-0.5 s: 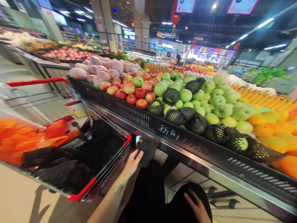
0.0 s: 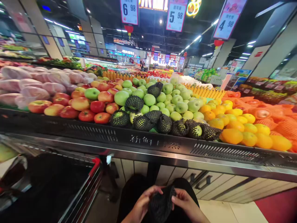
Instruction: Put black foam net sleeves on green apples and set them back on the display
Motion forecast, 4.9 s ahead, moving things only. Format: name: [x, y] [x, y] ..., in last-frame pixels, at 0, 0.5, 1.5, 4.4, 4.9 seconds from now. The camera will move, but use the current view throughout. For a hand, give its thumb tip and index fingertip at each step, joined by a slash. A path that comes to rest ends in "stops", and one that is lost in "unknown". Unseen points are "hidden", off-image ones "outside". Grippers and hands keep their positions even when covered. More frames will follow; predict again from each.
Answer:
left hand: [156, 198]/[162, 194] [165, 204]/[161, 197] [165, 207]/[160, 204] [152, 188]/[165, 194] [155, 188]/[166, 187]
right hand: [171, 198]/[168, 205] [167, 201]/[165, 193] [166, 220]/[160, 209] [159, 217]/[159, 206] [165, 194]/[163, 192]

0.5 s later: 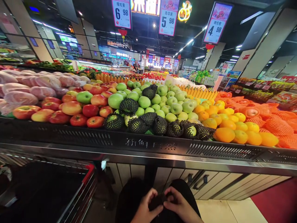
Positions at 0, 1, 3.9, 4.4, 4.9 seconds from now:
black foam net sleeve: [158, 201] [156, 209] [158, 209] [163, 203] [164, 202]
green apple: hidden hidden [154, 193] [157, 190] [157, 198]
left hand: [163, 206]/[159, 200] [162, 210]/[158, 207] [149, 191]/[162, 197] [152, 191]/[163, 189] [157, 210]/[162, 190]
right hand: [164, 203]/[162, 196] outside/[158, 212] [156, 220]/[156, 210] [162, 196]/[160, 194] [164, 190]/[165, 189]

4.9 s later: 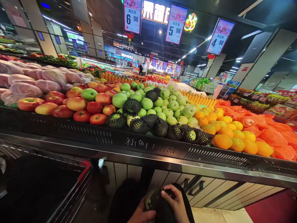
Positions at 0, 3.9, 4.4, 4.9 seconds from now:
black foam net sleeve: [161, 205] hidden [151, 205] [160, 202]
green apple: [154, 201] hidden [152, 206] [159, 204]

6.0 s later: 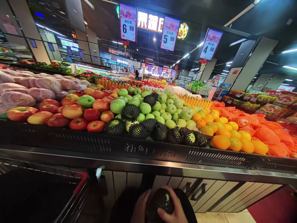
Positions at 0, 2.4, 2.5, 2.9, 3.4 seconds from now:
black foam net sleeve: [160, 204] [164, 101] stops
green apple: [161, 203] [164, 101] stops
black foam net sleeve: hidden hidden hidden [44, 198] [126, 184]
left hand: [151, 213]/[148, 192] [72, 205]/[77, 197] [57, 198]/[61, 193] [64, 190]/[63, 193] [121, 190]/[117, 193]

